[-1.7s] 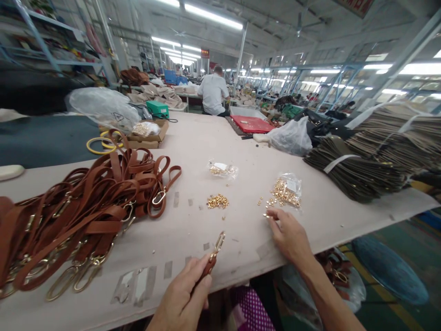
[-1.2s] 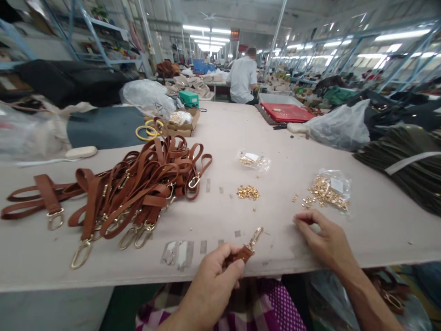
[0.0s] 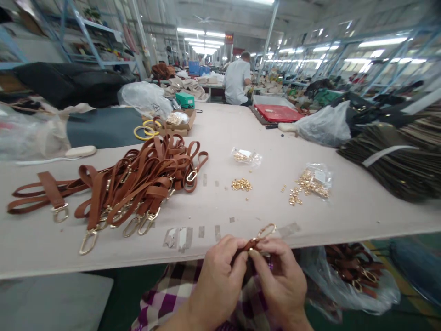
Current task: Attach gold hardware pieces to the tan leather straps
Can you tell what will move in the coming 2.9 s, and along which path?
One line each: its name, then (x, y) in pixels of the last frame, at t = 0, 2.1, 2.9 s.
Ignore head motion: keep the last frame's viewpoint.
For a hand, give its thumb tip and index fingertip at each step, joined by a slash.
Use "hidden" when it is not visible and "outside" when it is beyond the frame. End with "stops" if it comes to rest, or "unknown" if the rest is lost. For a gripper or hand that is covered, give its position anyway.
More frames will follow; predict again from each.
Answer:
tan leather strap with gold clasp: hidden (108, 193) (218, 214)
left hand: (244, 252)/(257, 247) (82, 228)/(88, 222) (206, 233)/(214, 226)
right hand: (252, 251)/(256, 249) (243, 202)/(243, 203) (251, 202)/(249, 207)

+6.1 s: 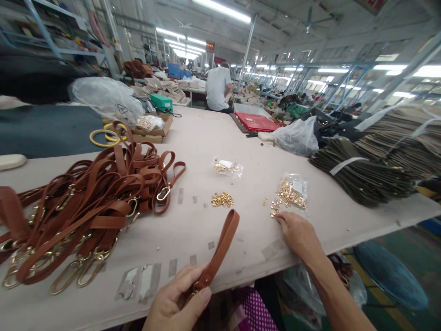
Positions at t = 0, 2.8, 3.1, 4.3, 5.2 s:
tan leather strap with gold clasp: hidden (55, 257) (45, 269) (196, 277) (214, 282)
left hand: (212, 286)/(212, 266) (99, 207)/(97, 207) (67, 220)/(75, 216) (200, 285)/(205, 271) (211, 300)/(225, 283)

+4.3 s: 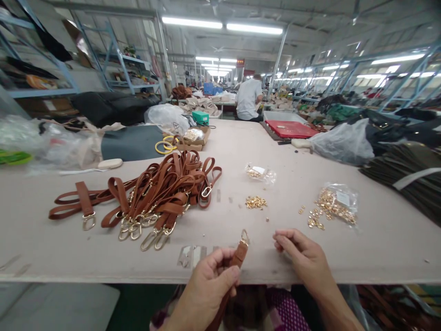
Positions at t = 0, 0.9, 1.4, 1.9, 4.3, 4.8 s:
tan leather strap with gold clasp: (236, 261) (251, 271) (248, 261) (246, 252) (402, 314) hidden
left hand: (243, 265)/(245, 257) (251, 281)/(262, 272) unknown
right hand: (276, 236)/(274, 240) (256, 273)/(263, 280) (279, 252)/(282, 252) (312, 224)/(309, 223) (422, 309)/(423, 315) (275, 224)/(271, 220)

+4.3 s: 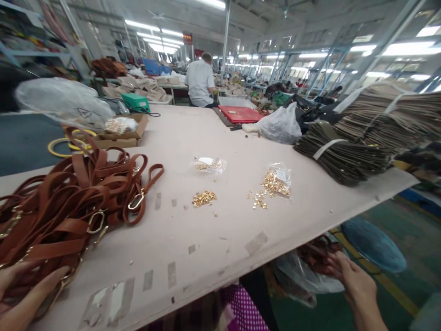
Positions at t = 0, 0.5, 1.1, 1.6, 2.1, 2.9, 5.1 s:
tan leather strap with gold clasp: hidden (64, 271) (68, 292) (182, 262) (187, 262) (211, 245) hidden
right hand: (334, 251)/(335, 254) (222, 222)/(220, 216) (224, 226)/(227, 223) (176, 310)/(179, 318) (176, 306)/(181, 315) (206, 267)/(212, 270) unknown

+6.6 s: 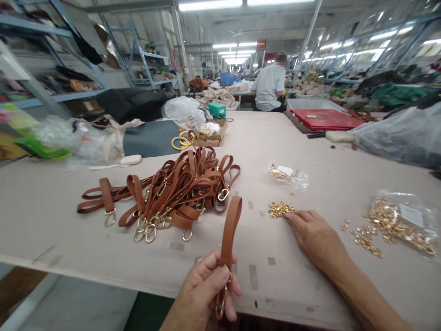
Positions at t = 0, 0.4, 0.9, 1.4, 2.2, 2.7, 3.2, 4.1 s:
tan leather strap with gold clasp: (228, 244) (244, 248) (256, 254) (272, 276) (294, 290) hidden hidden (280, 267)
left hand: (232, 266)/(237, 262) (238, 275)/(244, 276) (261, 294)/(264, 296) (262, 321)/(266, 281) outside/(297, 330) unknown
right hand: (291, 221)/(284, 217) (305, 226)/(302, 226) (295, 297)/(289, 294) outside outside (328, 269)/(328, 266) (344, 225)/(332, 220) (277, 312)/(272, 312)

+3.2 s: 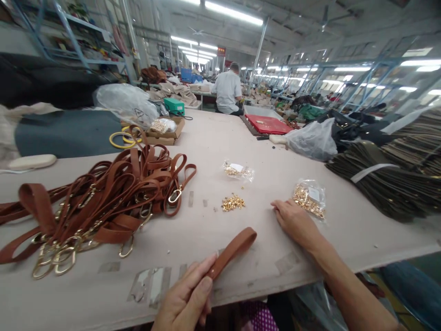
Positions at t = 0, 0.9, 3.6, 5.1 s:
tan leather strap with gold clasp: hidden hidden (32, 219) (234, 261)
right hand: (278, 209)/(272, 207) (221, 301)/(217, 303) (228, 218)/(221, 212) (216, 292)/(227, 291)

